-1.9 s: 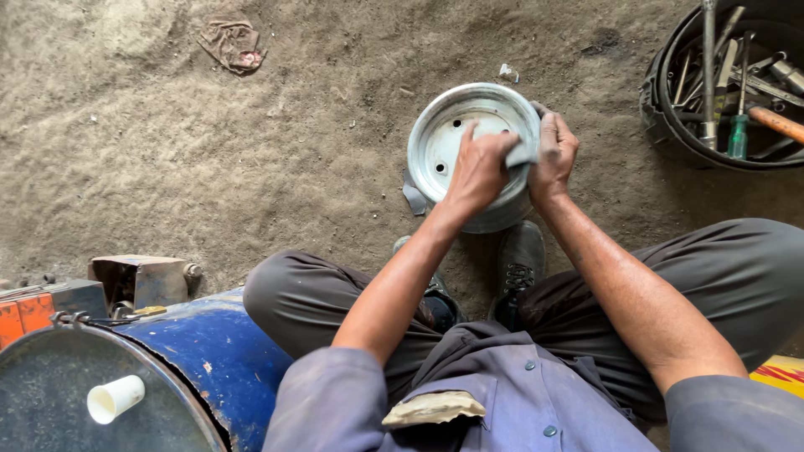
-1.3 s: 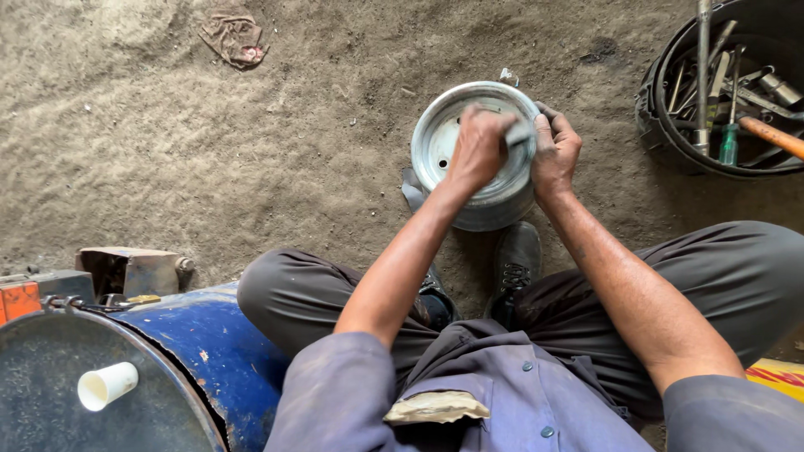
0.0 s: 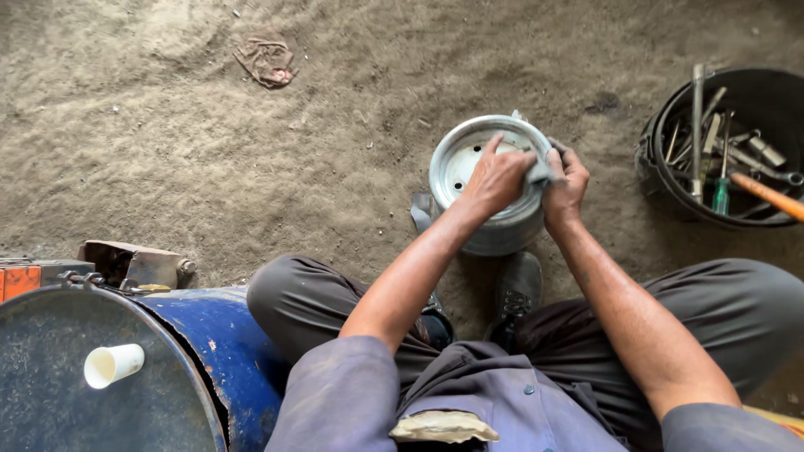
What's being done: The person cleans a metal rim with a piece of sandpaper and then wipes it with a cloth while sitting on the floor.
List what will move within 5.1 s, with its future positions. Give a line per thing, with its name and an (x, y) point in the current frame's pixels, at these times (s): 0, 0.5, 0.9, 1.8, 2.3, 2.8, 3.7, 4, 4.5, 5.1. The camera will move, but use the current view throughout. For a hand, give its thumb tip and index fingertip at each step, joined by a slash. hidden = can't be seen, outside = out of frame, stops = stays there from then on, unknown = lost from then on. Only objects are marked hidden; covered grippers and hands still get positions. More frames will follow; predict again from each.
pale metal wheel rim: (492, 178) (491, 178) (496, 184) (501, 176) (500, 148) (488, 142) (495, 138) (495, 136) (500, 136) (502, 137)
folded dark sandpaper piece: (539, 172) (512, 199) (516, 198) (532, 164) (531, 142) (509, 168) (464, 160) (488, 124) (496, 129) (501, 130)
left hand: (524, 169)/(531, 166) (492, 196)/(507, 191) (496, 197)/(510, 185) (512, 158)/(512, 158) (506, 140)/(509, 131) (498, 167)/(502, 156) (440, 115)/(445, 109) (442, 117)/(445, 109) stops
right hand: (552, 150)/(546, 140) (552, 146)/(548, 137) (566, 119)/(566, 100) (311, 292)/(300, 283) (332, 274)/(306, 258) (488, 192)/(486, 131) (492, 176)/(468, 168) (499, 152)/(489, 148) (510, 156)/(503, 150) (515, 161)/(503, 142)

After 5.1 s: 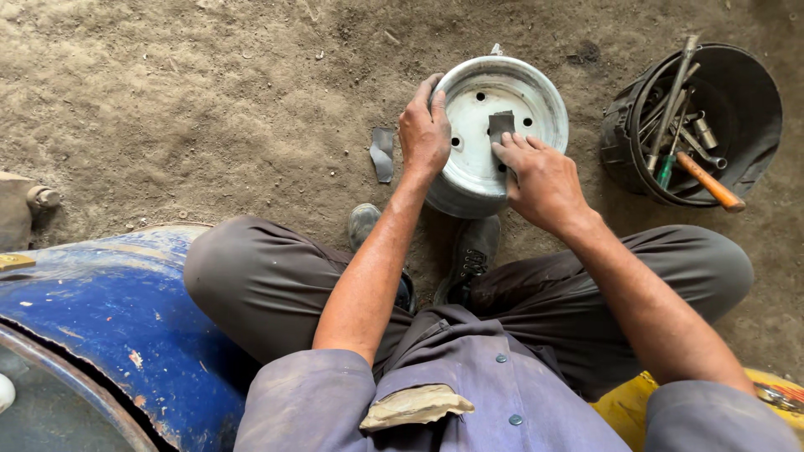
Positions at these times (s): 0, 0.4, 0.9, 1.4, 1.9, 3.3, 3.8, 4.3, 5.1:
pale metal wheel rim: (495, 132) (496, 133) (493, 135) (495, 135) (511, 151) (487, 140) stops
folded dark sandpaper piece: (501, 127) (504, 142) (508, 140) (502, 139) hidden (492, 124) (486, 117) (496, 124) (499, 125)
left hand: (440, 89)/(437, 75) (440, 90)/(437, 74) (441, 92)/(439, 76) (443, 93)/(442, 78) (465, 115)/(468, 100) (438, 101)/(432, 81) stops
right hand: (510, 167)/(499, 141) (524, 175)/(507, 154) (519, 147)/(520, 131) (507, 146)/(506, 121) (511, 174)/(512, 150) (503, 125)/(499, 118) (499, 114)/(501, 120) (497, 123)/(504, 125) (503, 127)/(508, 133)

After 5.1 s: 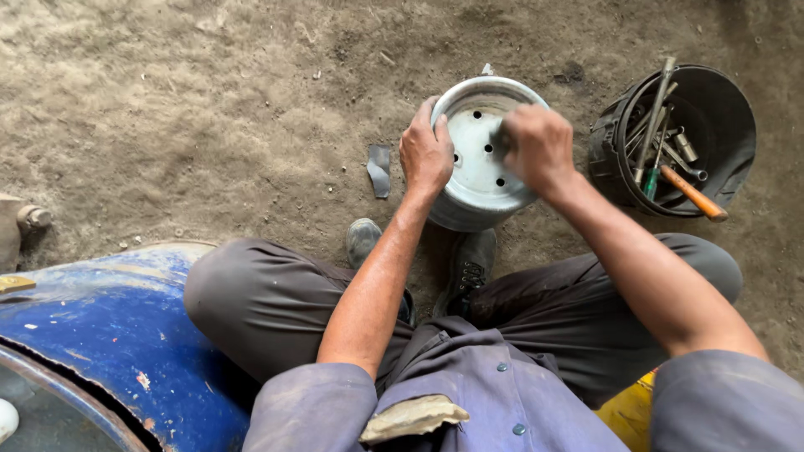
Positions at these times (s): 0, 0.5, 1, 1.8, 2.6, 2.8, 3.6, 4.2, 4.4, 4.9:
folded dark sandpaper piece: (500, 134) (506, 125) (506, 123) (506, 134) (490, 164) (505, 141) (507, 147) (508, 124) (473, 153) (467, 124)
left hand: (443, 117)/(438, 99) (444, 117)/(437, 99) (443, 118)/(435, 99) (440, 118)/(433, 100) (439, 118)/(432, 101) (438, 118)/(431, 101) (438, 117)/(431, 99) (438, 118)/(430, 100) (438, 116)/(431, 99) (419, 106)/(427, 103)
right hand: (504, 137)/(509, 142) (505, 126)/(503, 130) (511, 127)/(510, 125) (511, 138)/(513, 144) (497, 156)/(500, 154) (503, 150)/(508, 151) (504, 158)/(508, 156) (498, 133)/(507, 132) (481, 150)/(491, 145) (469, 129)/(477, 131)

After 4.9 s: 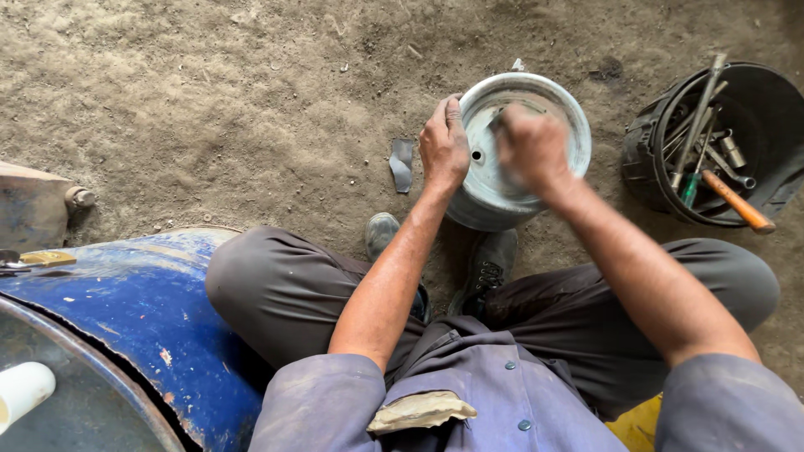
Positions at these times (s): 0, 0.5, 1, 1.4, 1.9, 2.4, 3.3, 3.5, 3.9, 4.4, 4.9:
folded dark sandpaper piece: (498, 124) (475, 135) (507, 93) (477, 130) (482, 115) (499, 182) (494, 186) (477, 163) (510, 177) (492, 172) (492, 163)
right hand: (500, 130)/(508, 132) (474, 139)/(478, 137) (500, 97)/(508, 95) (478, 136)/(482, 132) (483, 118)/(490, 112) (494, 189)/(492, 177) (491, 187)/(496, 182) (473, 173)/(478, 164) (504, 189)/(507, 175) (485, 183)/(492, 168) (487, 172)/(496, 160)

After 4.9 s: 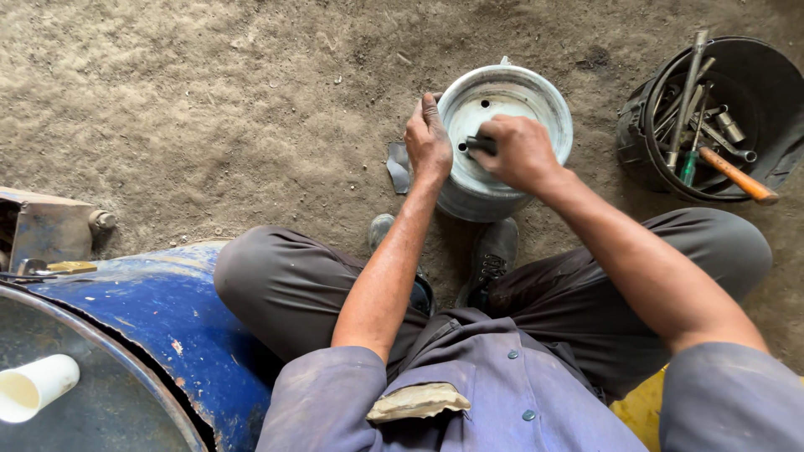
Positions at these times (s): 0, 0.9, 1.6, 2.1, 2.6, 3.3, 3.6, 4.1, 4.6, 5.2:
folded dark sandpaper piece: (480, 144) (498, 154) (526, 147) (533, 138) (508, 144) (525, 141) (525, 138) (529, 145) (523, 141) (526, 137)
left hand: (426, 94)/(441, 100) (433, 94)/(444, 108) (432, 95)/(446, 109) (432, 94)/(445, 108) (432, 94)/(444, 110) (453, 112)/(441, 94) stops
right hand: (475, 155)/(484, 141) (503, 166)/(498, 142) (531, 164)/(524, 141) (537, 151)/(532, 134) (519, 146)/(520, 138) (520, 142)/(529, 144) (520, 141)/(530, 142) (527, 137)/(536, 142) (524, 140)/(533, 143) (528, 138)/(535, 136)

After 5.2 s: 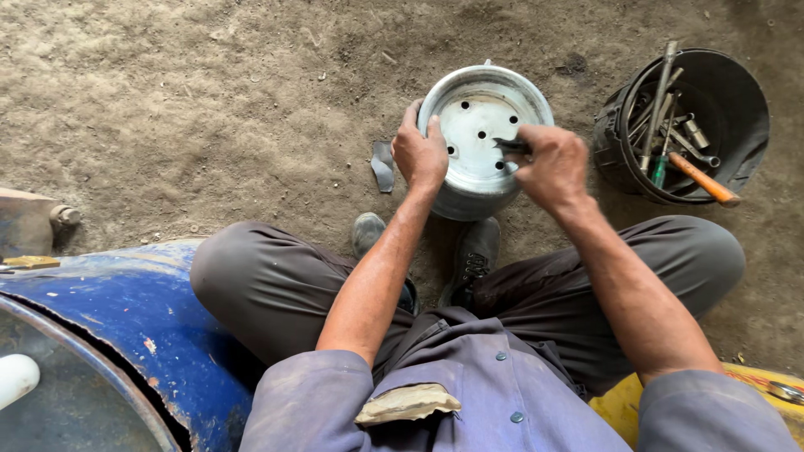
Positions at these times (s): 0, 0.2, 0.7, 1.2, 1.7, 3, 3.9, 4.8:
folded dark sandpaper piece: (510, 146) (513, 138) (506, 131) (497, 129) (477, 163) (475, 125) hidden hidden
left hand: (434, 117)/(421, 99) (435, 120)/(420, 100) (481, 149)/(488, 111) (491, 156)/(496, 149) (453, 157)/(462, 153) (462, 145)/(448, 108) (479, 193)/(472, 176) (499, 174)/(493, 172)
right hand: (511, 147)/(519, 145) (513, 140)/(520, 142) (500, 147)/(511, 110) (498, 162)/(509, 90) (491, 166)/(488, 162) (470, 131)/(469, 115) unknown

